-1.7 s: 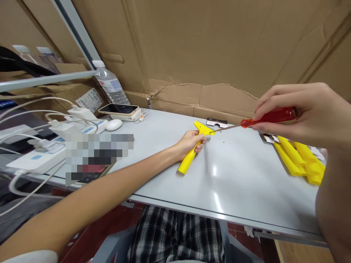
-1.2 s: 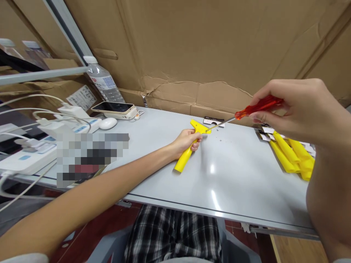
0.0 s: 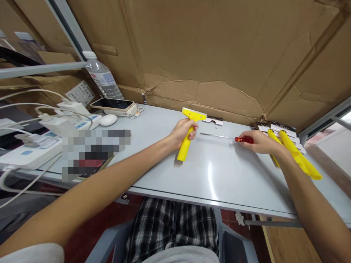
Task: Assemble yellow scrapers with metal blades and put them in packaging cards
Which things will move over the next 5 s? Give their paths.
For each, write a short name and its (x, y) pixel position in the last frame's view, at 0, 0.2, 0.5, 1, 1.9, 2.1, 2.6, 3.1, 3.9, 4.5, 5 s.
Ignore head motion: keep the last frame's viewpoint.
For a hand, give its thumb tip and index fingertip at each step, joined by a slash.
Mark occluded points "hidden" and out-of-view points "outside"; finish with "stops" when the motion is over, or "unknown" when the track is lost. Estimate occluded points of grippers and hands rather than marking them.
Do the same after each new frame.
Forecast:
yellow scraper with metal blade: (188, 135) (186, 131) (189, 132) (193, 138) (195, 144) (195, 144) (197, 145) (195, 146) (197, 149) (192, 140) (194, 140)
red-handled screwdriver: (233, 138) (224, 140) (221, 140) (220, 144) stops
left hand: (197, 126)/(194, 126) (195, 121)/(192, 123) (195, 115)/(196, 122) (204, 127)/(202, 122) (205, 119)/(206, 127) (205, 122)/(207, 129) (209, 125)/(208, 131) (208, 126)/(206, 131) (213, 131)/(211, 136) (203, 139)/(205, 129) (206, 139)/(206, 122)
right hand: (241, 144)/(239, 143) (235, 145)/(232, 142) (226, 143)/(226, 141) (220, 136)/(219, 135) (222, 142)/(221, 143) (220, 139)/(219, 137) (217, 132)/(216, 132) (210, 138)/(215, 136) (216, 142)/(219, 136) (226, 134)/(225, 132) (219, 129)/(216, 128)

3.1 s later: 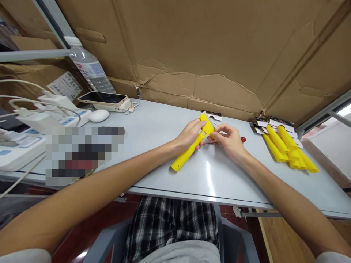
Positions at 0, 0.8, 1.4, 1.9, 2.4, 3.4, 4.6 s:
yellow scraper with metal blade: (195, 142) (197, 145) (191, 137) (193, 136) (194, 134) (198, 134) (195, 136)
red-handled screwdriver: (226, 141) (226, 141) (226, 141) (226, 141) (226, 141) (226, 141) (224, 133)
left hand: (208, 121)/(206, 127) (214, 126)/(211, 131) (202, 135)/(205, 124) (206, 134)/(205, 117) (206, 133)/(203, 124) (209, 133)/(212, 128) (203, 125)/(204, 123)
right hand: (210, 133)/(215, 132) (216, 138)/(219, 131) (225, 130)/(224, 128) (218, 125)/(215, 124) (224, 120)/(222, 120) (221, 127)/(219, 128) (228, 134)/(228, 128)

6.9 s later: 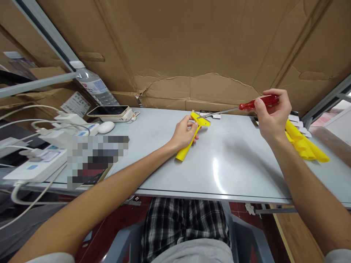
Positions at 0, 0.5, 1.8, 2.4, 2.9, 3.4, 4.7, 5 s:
red-handled screwdriver: (243, 107) (237, 115) stops
right hand: (256, 99)/(263, 93) (240, 115)/(252, 105) (241, 114)/(258, 104) (243, 117)/(254, 102) (245, 117)/(256, 101) (244, 119)/(254, 103) (243, 114)/(253, 102) (249, 118)/(253, 103)

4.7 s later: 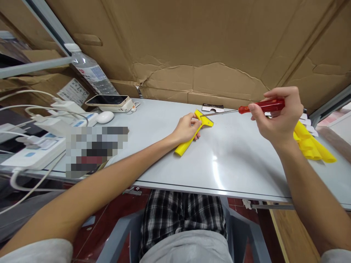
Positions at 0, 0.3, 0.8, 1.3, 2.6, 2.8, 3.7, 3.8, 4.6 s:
right hand: (250, 108)/(262, 95) (256, 113)/(263, 96) (253, 107)/(265, 98) (252, 109)/(263, 96) (250, 107)/(262, 103) (249, 108)/(259, 109) (253, 110)/(264, 99) (254, 112)/(264, 98) (247, 112)/(262, 93)

